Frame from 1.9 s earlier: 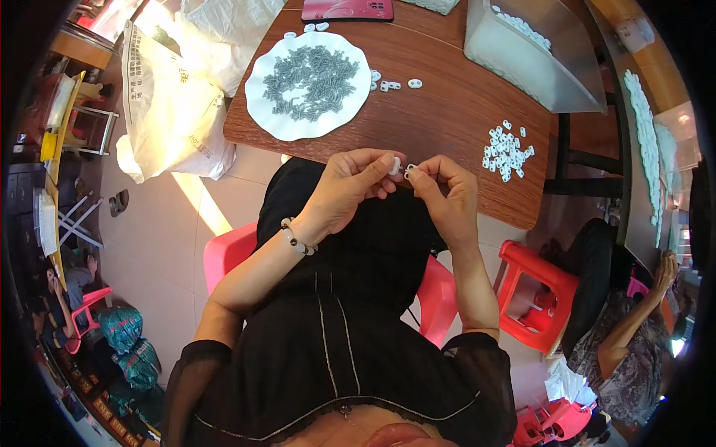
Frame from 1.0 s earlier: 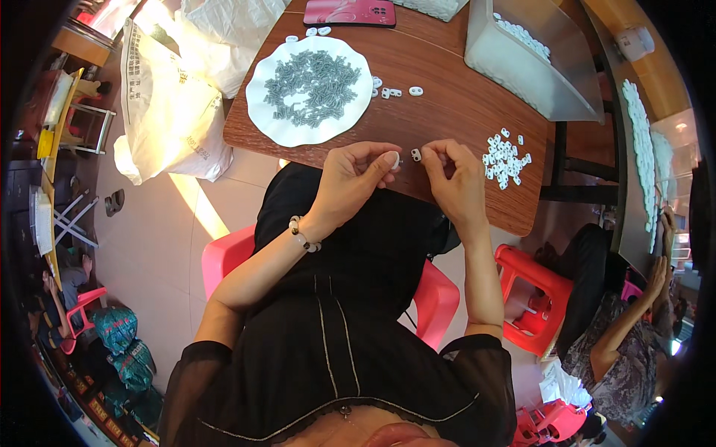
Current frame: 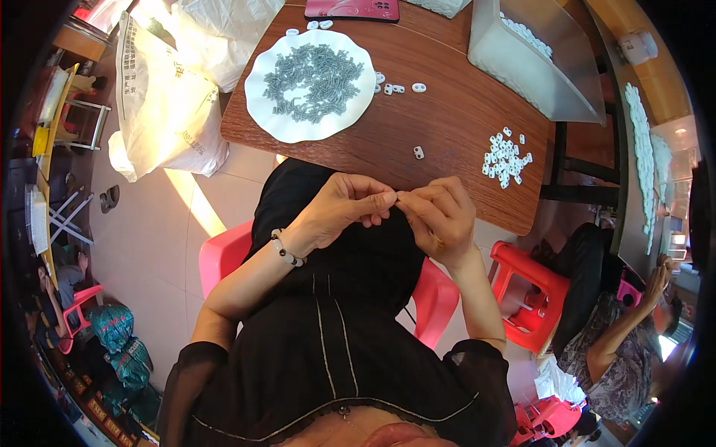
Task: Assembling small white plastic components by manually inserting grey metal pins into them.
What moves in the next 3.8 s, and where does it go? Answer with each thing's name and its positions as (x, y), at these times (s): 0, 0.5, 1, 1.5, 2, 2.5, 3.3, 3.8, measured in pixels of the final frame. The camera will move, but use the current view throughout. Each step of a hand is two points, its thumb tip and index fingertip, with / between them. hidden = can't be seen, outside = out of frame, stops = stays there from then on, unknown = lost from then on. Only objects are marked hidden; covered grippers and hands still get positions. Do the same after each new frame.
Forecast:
small white two-hole plastic insert: (418, 152) (415, 153) (411, 167) (407, 179) (408, 179) (403, 178) stops
thin grey metal pin: (397, 197) (398, 191) (398, 185) (399, 178) (398, 178) (396, 180) hidden hidden
left hand: (390, 195)/(394, 202) (385, 188)/(389, 188) (384, 173)/(387, 177) (392, 175)/(396, 179) stops
right hand: (407, 203)/(408, 195) (421, 155)/(428, 147) (415, 169)/(417, 173) (413, 181)/(409, 182) (415, 179)/(411, 182) (409, 180)/(407, 183) stops

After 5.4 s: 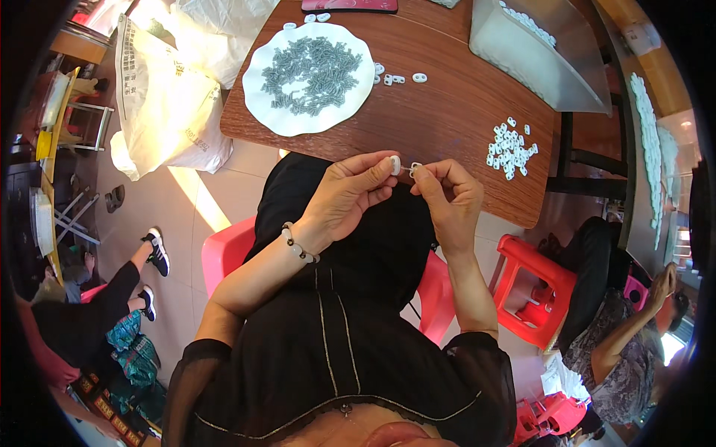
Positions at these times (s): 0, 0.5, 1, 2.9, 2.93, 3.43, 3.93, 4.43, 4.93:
white oval plastic housing: (395, 165) (395, 167) (396, 168) (406, 183) (406, 184) (411, 197) (407, 214) (409, 175) (425, 160)
small white two-hole plastic insert: (415, 170) (413, 170) (411, 170) (405, 192) (405, 192) (411, 205) (408, 222) (409, 182) hidden
left hand: (384, 162)/(395, 157) (387, 165)/(395, 157) (388, 169)/(395, 159) (397, 176)/(404, 184) (398, 177)/(405, 184) (406, 193)/(407, 203) (400, 212)/(407, 216) (396, 173)/(406, 185) (411, 154)/(421, 167)

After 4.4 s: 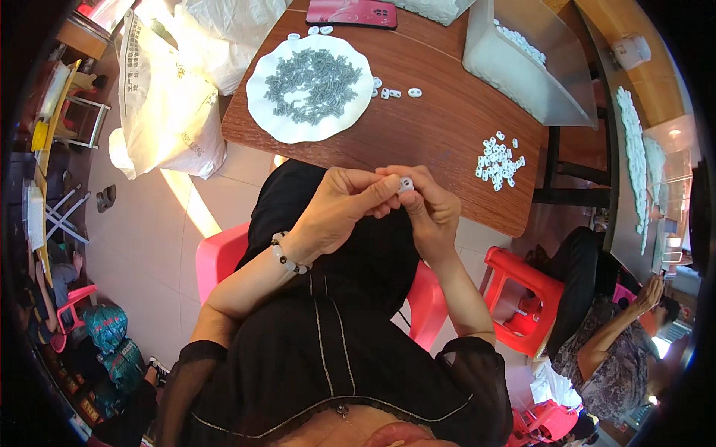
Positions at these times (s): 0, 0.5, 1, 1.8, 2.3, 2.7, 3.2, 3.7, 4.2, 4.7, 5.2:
white oval plastic housing: (405, 183) (420, 170) (435, 167) (492, 123) hidden hidden hidden hidden hidden hidden hidden
small white two-hole plastic insert: (395, 94) (395, 94) (395, 94) (395, 94) (395, 94) (395, 94) (396, 101) (415, 104) stops
white oval plastic housing: (375, 93) (375, 93) (375, 93) (375, 93) (375, 93) (375, 93) (385, 101) (390, 119) stops
white oval plastic housing: (377, 83) (377, 83) (377, 83) (377, 83) (377, 83) (377, 83) (390, 96) stops
left hand: (393, 181)/(402, 193) (407, 164)/(416, 177) (426, 162)/(431, 175) (399, 144)/(403, 164) (397, 146)/(401, 165) (400, 147)/(403, 167) (401, 147)/(405, 168) (400, 148)/(404, 168) (399, 148)/(404, 168) (399, 145)/(409, 158) (380, 170)/(390, 186)
right hand: (403, 194)/(391, 170) (428, 181)/(410, 150) (438, 175)/(425, 148) (491, 124)/(485, 106) (541, 50)/(548, 46) (404, 97)/(407, 72) (397, 108)/(397, 90) (440, 108)/(437, 96) (416, 90)/(422, 90) (419, 91)/(420, 85) (393, 180)/(394, 162)

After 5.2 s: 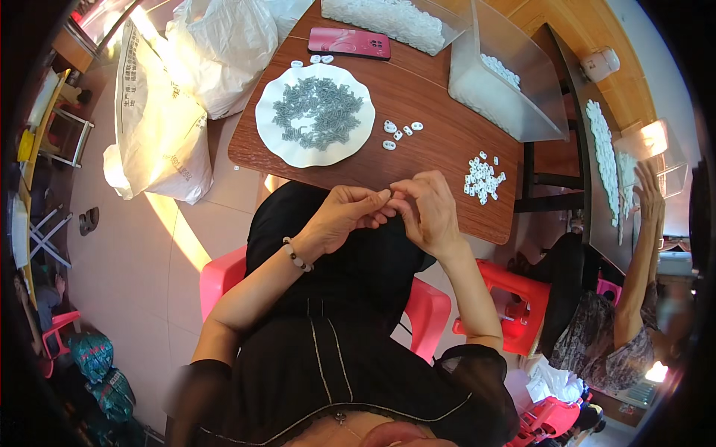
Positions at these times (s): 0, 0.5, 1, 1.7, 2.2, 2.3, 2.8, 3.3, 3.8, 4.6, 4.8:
small white two-hole plastic insert: (407, 131) (407, 131) (409, 130) hidden hidden hidden (388, 199) (386, 208) (381, 209) (389, 206) (388, 207)
left hand: (383, 192)/(391, 206) (377, 204)/(384, 212) (369, 205)/(371, 207) (366, 203)/(369, 208) (370, 201)/(374, 205) (370, 198)/(374, 203) (373, 197)/(377, 202) (375, 205)/(377, 210) (374, 208)/(373, 211) (373, 195)/(379, 206) (376, 200)/(379, 208)
right hand: (395, 201)/(398, 184) (388, 212)/(395, 197) (414, 133)/(416, 122) (416, 156)/(415, 152) (399, 197)/(394, 193) (398, 196)/(393, 193) (394, 200)/(390, 202) (391, 209)/(393, 212) (387, 210)/(391, 213) (395, 206)/(394, 211) (393, 207)/(393, 213)

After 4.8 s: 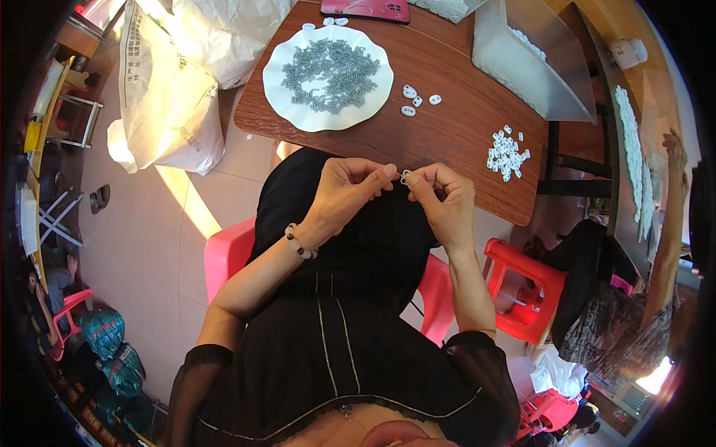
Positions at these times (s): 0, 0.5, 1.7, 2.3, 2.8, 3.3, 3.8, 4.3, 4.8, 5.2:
small white two-hole plastic insert: (405, 177) (401, 177) (400, 177) (403, 172) (406, 173) (404, 175) (412, 173) (448, 186) stops
white oval plastic housing: (408, 111) (408, 111) (408, 111) (408, 111) (408, 111) (408, 111) (408, 111) (413, 112) (419, 122) (424, 123)
thin grey metal pin: (398, 174) hidden hidden hidden (398, 168) (402, 168) (406, 168) (442, 181) stops
left hand: (393, 168)/(395, 177) (392, 172)/(395, 176) (386, 170)/(392, 177) (389, 163)/(398, 172) (390, 161)/(399, 169) (395, 168)/(398, 172) (382, 155)/(392, 151) (416, 125)/(415, 108) (421, 126)/(417, 118) (418, 129)/(419, 115)
right hand: (411, 176)/(410, 183) (406, 178)/(406, 183) (405, 180)/(406, 185) (409, 176)/(407, 180) (412, 176)/(410, 180) (409, 178)/(408, 181) (419, 176)/(417, 179) (453, 190)/(450, 193) stops

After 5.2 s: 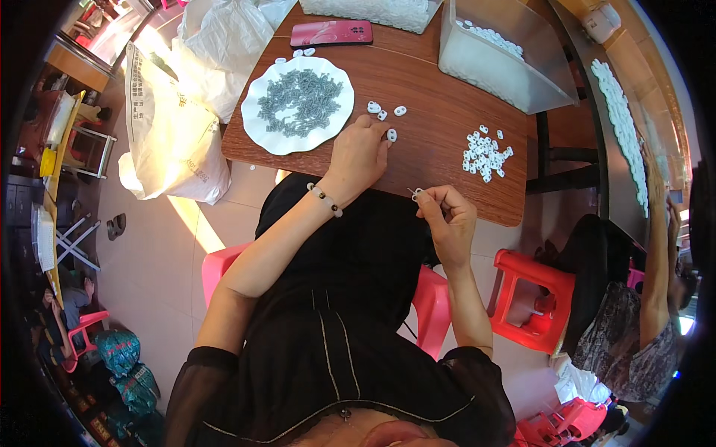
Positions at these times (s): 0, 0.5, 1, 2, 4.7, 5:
small white two-hole plastic insert: (416, 194) (413, 194) (411, 193) (410, 188) (400, 207) (398, 211)
white oval plastic housing: (392, 135) (393, 137) (389, 146) (387, 172) (395, 199) (392, 203)
left hand: (387, 141)/(387, 128) (394, 140)/(391, 134) (390, 149)/(391, 138) (382, 166)/(394, 174) (388, 194)/(396, 206) (391, 202)/(397, 209)
right hand: (423, 196)/(420, 200) (419, 196)/(416, 200) (416, 195)/(414, 200) (416, 189)/(415, 196) (398, 212)/(388, 187) (395, 219)/(384, 187)

